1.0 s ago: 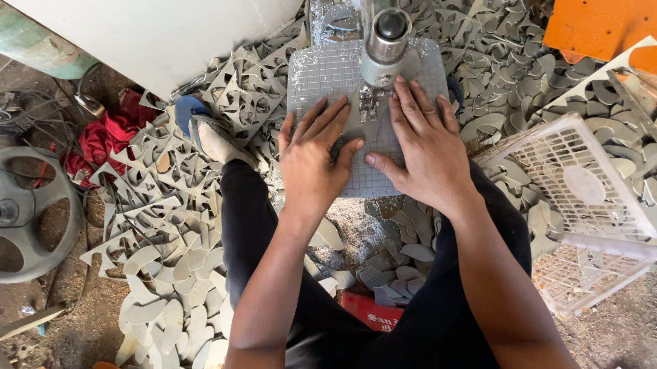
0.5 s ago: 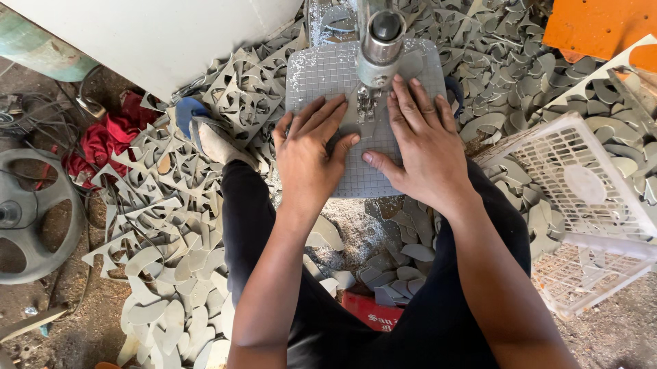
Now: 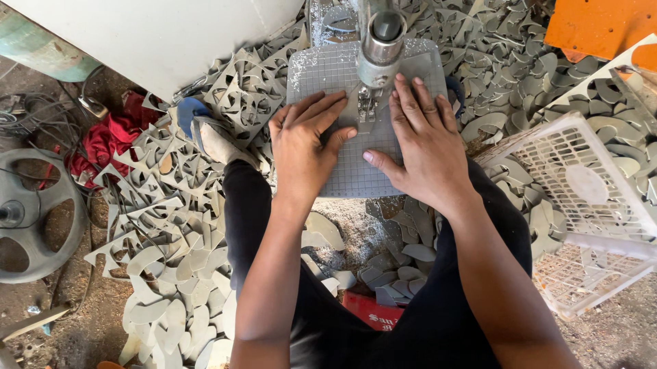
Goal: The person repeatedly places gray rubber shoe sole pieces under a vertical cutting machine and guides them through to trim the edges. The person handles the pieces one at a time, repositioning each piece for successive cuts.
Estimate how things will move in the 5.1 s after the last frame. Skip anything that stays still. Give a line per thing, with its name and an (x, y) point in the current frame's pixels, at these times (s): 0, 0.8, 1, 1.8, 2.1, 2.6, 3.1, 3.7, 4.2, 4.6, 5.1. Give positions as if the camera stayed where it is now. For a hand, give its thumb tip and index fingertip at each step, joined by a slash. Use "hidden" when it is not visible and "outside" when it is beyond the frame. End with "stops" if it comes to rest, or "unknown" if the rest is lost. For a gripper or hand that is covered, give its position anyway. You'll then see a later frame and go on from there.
gray curved rubber sole piece: (353, 108) (354, 99) (353, 97) (351, 81) (340, 65) (331, 119) (448, 180) hidden hidden hidden hidden
gray curved rubber sole piece: (324, 230) (324, 230) (324, 230) (324, 230) (324, 230) (324, 230) (324, 230) (324, 230) (336, 229) (449, 273) (380, 163)
left hand: (357, 133)/(345, 100) (355, 124)/(341, 98) (354, 122)/(342, 98) (352, 106)/(349, 82) (340, 99)/(330, 80) (346, 172)/(337, 175) (331, 170)/(329, 161) (361, 240)/(356, 232) (335, 215)/(321, 204) (396, 250)/(407, 234) (349, 162)/(346, 150)
right hand: (369, 155)/(397, 96) (367, 152)/(399, 95) (367, 152)/(400, 95) (370, 141)/(400, 85) (388, 134)/(413, 106) (393, 173)/(404, 154) (478, 238)/(483, 211) (406, 125)/(422, 86) (401, 133)/(417, 93) (427, 133)/(423, 123) (421, 156)/(431, 148)

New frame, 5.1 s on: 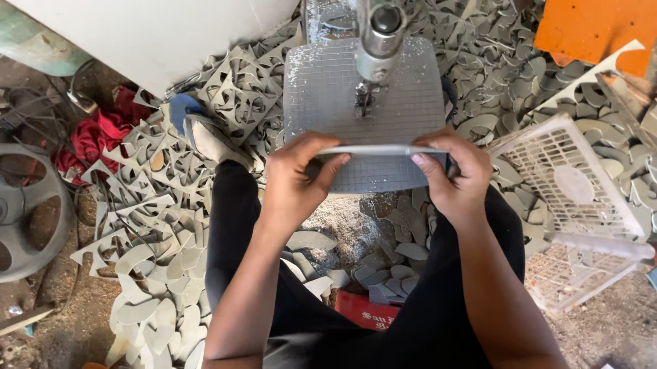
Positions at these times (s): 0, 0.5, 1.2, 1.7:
gray curved rubber sole piece: (378, 150) (383, 162) (380, 142) (376, 139)
left hand: (344, 158)/(341, 146) (347, 166)/(347, 151) (366, 165)/(348, 134) (368, 161)/(349, 134)
right hand: (415, 153)/(425, 145) (421, 185)/(418, 160) (393, 173)/(395, 148) (393, 167)/(395, 144)

